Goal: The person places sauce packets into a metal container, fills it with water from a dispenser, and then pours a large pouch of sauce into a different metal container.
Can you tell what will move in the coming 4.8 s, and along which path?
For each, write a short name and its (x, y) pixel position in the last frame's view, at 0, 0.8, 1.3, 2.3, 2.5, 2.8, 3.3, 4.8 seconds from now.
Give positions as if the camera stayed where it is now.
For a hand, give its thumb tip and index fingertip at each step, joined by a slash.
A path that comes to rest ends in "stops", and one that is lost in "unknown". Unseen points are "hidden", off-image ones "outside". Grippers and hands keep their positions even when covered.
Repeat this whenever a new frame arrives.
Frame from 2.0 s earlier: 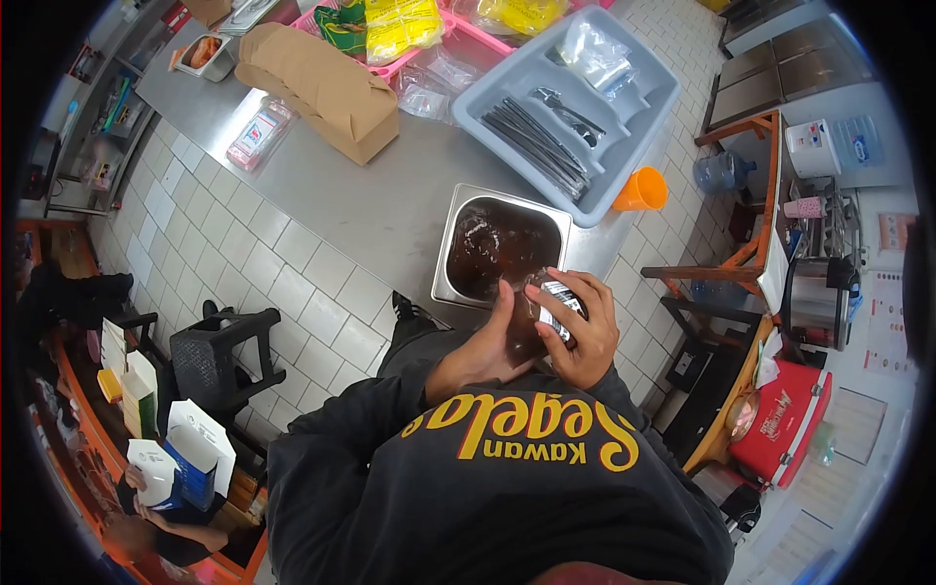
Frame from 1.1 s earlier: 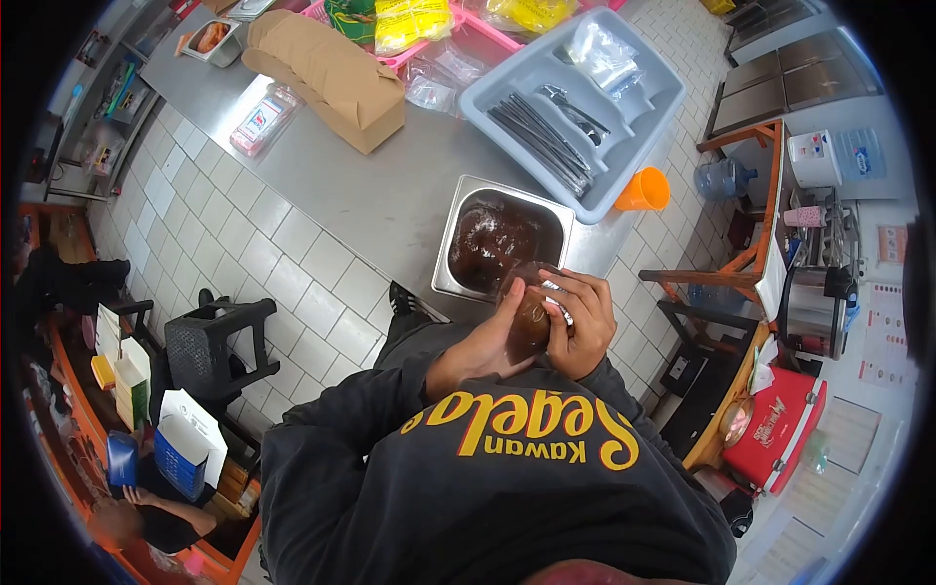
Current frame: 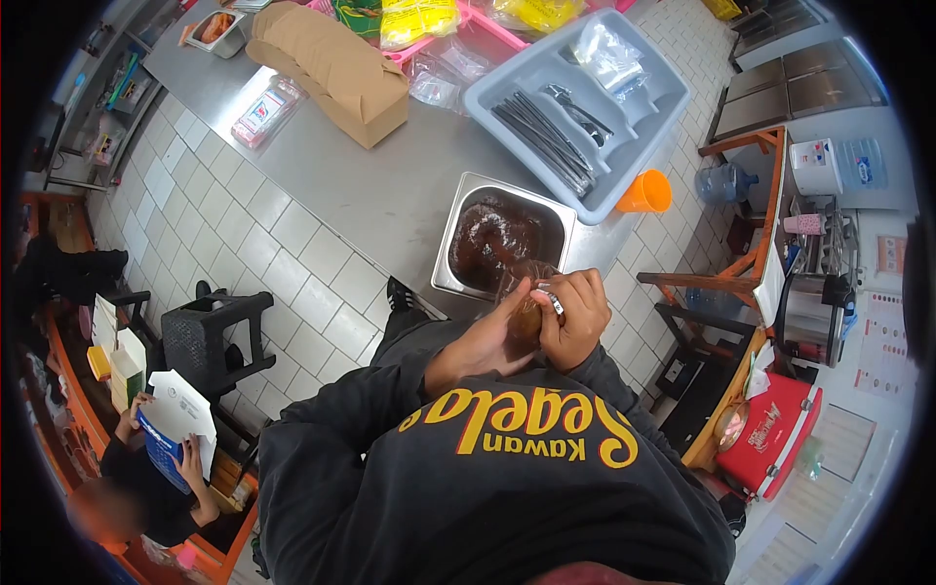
clear plastic pouch of brown sauce: (528, 304) (524, 303) (526, 302) (540, 288) (542, 298) (541, 295) (547, 307) (542, 303)
left hand: (522, 280)/(555, 295) (517, 288)/(545, 293) (519, 299)/(542, 302) (534, 286)/(557, 285) (534, 280)/(565, 283) (517, 271)/(557, 270) (537, 281)/(555, 274) (551, 281)/(557, 283)
right hand: (538, 294)/(548, 289) (522, 293)/(548, 294) (523, 300)/(549, 298) (527, 336)/(584, 247) (524, 351)/(577, 257) (546, 340)/(563, 266) (543, 357)/(570, 274) (557, 316)/(563, 298)

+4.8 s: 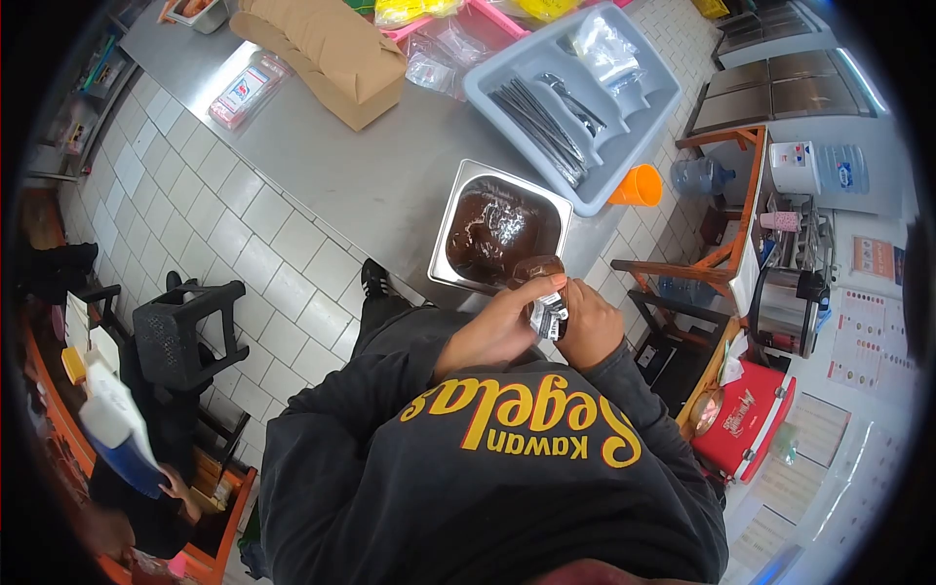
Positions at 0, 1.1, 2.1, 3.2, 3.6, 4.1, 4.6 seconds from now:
clear plastic pouch of brown sauce: (546, 297) (542, 292) (545, 286) (530, 291) (522, 292) (528, 295) (528, 301)
left hand: (558, 276)/(563, 278) (548, 276)/(569, 273) (554, 273)/(564, 267) (547, 269)/(544, 267) (525, 257)/(531, 264) (529, 246)/(529, 263) (524, 238)/(514, 271)
right hand: (558, 309)/(565, 291) (556, 314)/(564, 284) (549, 327)/(552, 324) (533, 328)/(545, 294) (527, 329)/(540, 302) (537, 336)/(547, 303) (533, 342)/(543, 309)

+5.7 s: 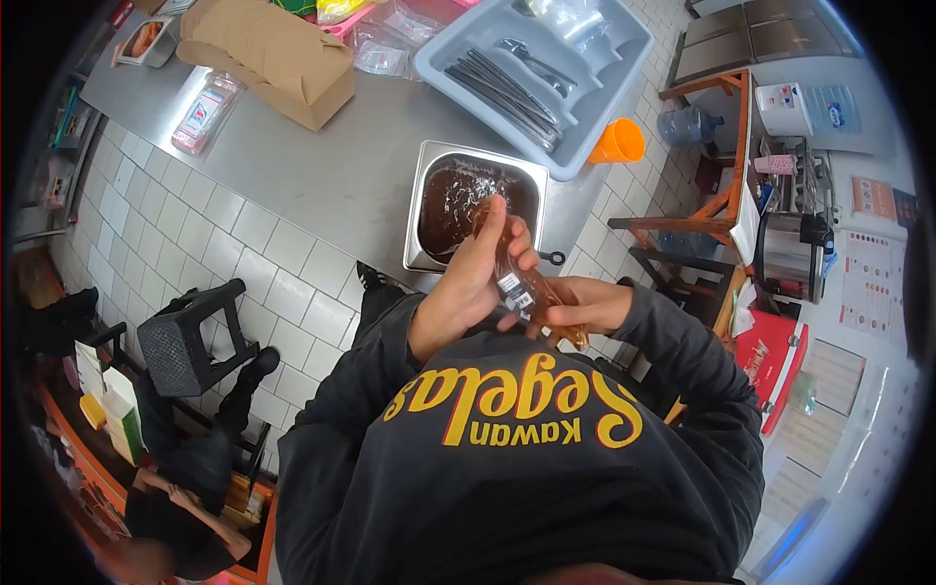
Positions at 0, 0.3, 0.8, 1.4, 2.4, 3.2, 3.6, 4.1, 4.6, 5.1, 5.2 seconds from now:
left hand: (491, 198)/(514, 234) (492, 200)/(519, 231) (501, 208)/(525, 238) (535, 244)/(542, 244) (510, 226)/(506, 246) (509, 213)/(518, 241) (510, 213)/(526, 226) (512, 211)/(526, 230) (510, 210)/(525, 235) (509, 207)/(527, 237) (513, 211)/(530, 243)
right hand: (550, 310)/(515, 312) (510, 315)/(523, 317) (525, 318)/(538, 316) (522, 293)/(542, 308) (508, 296)/(526, 315) (512, 295)/(525, 313) (546, 306)/(542, 311) (555, 314)/(543, 330) (516, 307)/(529, 323) (534, 296)/(509, 319) (525, 305)/(511, 317)

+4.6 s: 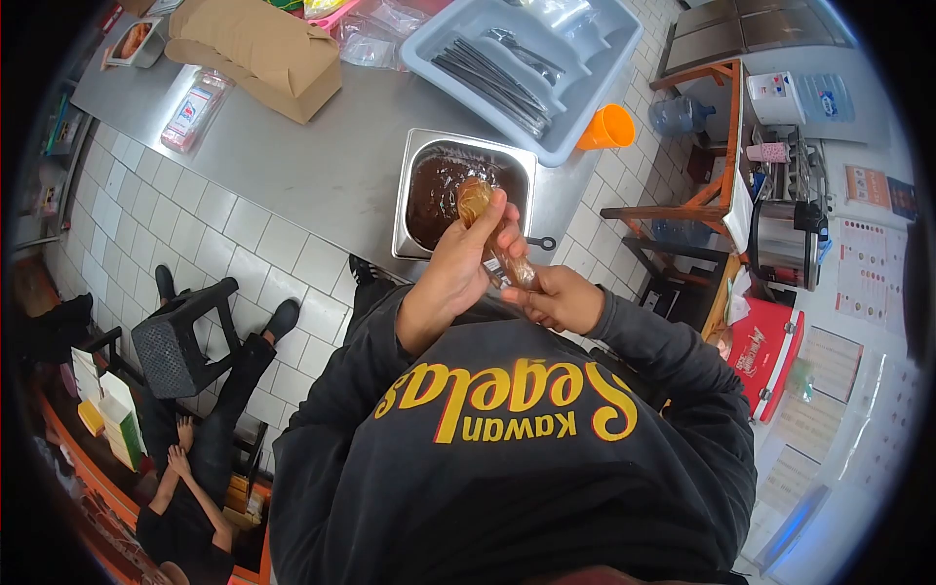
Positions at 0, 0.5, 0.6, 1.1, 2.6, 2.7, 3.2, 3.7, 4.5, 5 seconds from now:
clear plastic pouch of brown sauce: (503, 252) (507, 263) (509, 268) (517, 240) (498, 264) (499, 265) (496, 264) (497, 271) (506, 244) (494, 251)
left hand: (497, 193)/(514, 218) (495, 190)/(515, 221) (501, 194)/(518, 226) (527, 247)/(534, 222) (499, 220)/(489, 232) (497, 219)/(486, 230) (489, 210)/(477, 223) (481, 200)/(469, 224) (529, 255)/(539, 242) (505, 225)/(500, 251)
right hand: (506, 292)/(521, 308) (524, 280)/(499, 304) (515, 289)/(501, 303) (518, 269)/(527, 291) (504, 294)/(513, 297) (505, 295)/(514, 300) (510, 296)/(516, 304) (510, 302)/(514, 309) (513, 282)/(511, 301) (505, 299)/(504, 292)

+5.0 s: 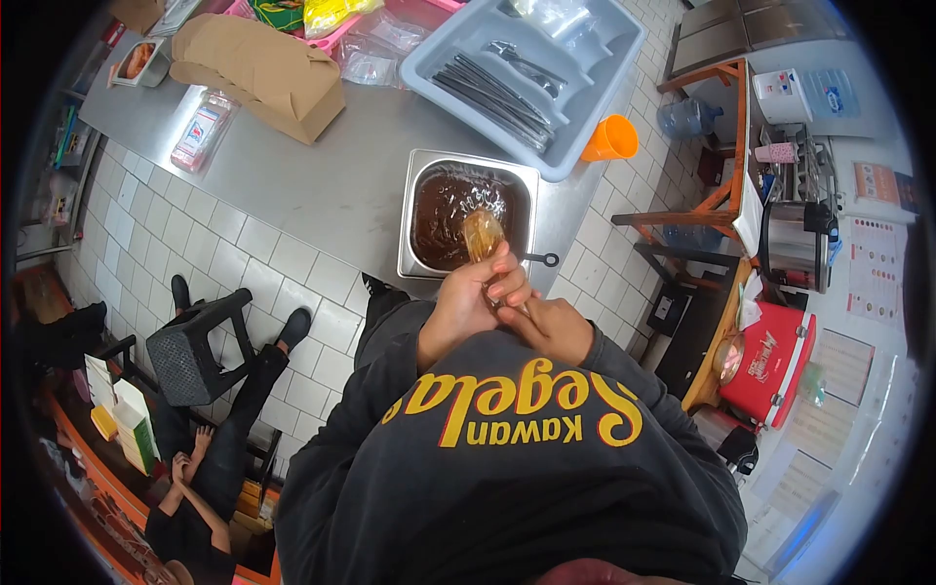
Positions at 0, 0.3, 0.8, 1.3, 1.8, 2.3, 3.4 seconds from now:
clear plastic pouch of brown sauce: (496, 271) (500, 285) (505, 289) (500, 299) (516, 287) (528, 269) (333, 374)
left hand: (505, 245)/(500, 271) (504, 244)/(492, 261) (495, 232)/(482, 250) (485, 221)/(470, 258) (507, 244)/(527, 256) (530, 290)/(534, 262) (302, 385)/(278, 353)
right hand: (506, 317)/(507, 309) (517, 323)/(518, 313) (522, 325)/(523, 316) (518, 335)/(514, 317) (532, 323)/(532, 342) (527, 318)/(525, 324) (550, 278)/(571, 229)

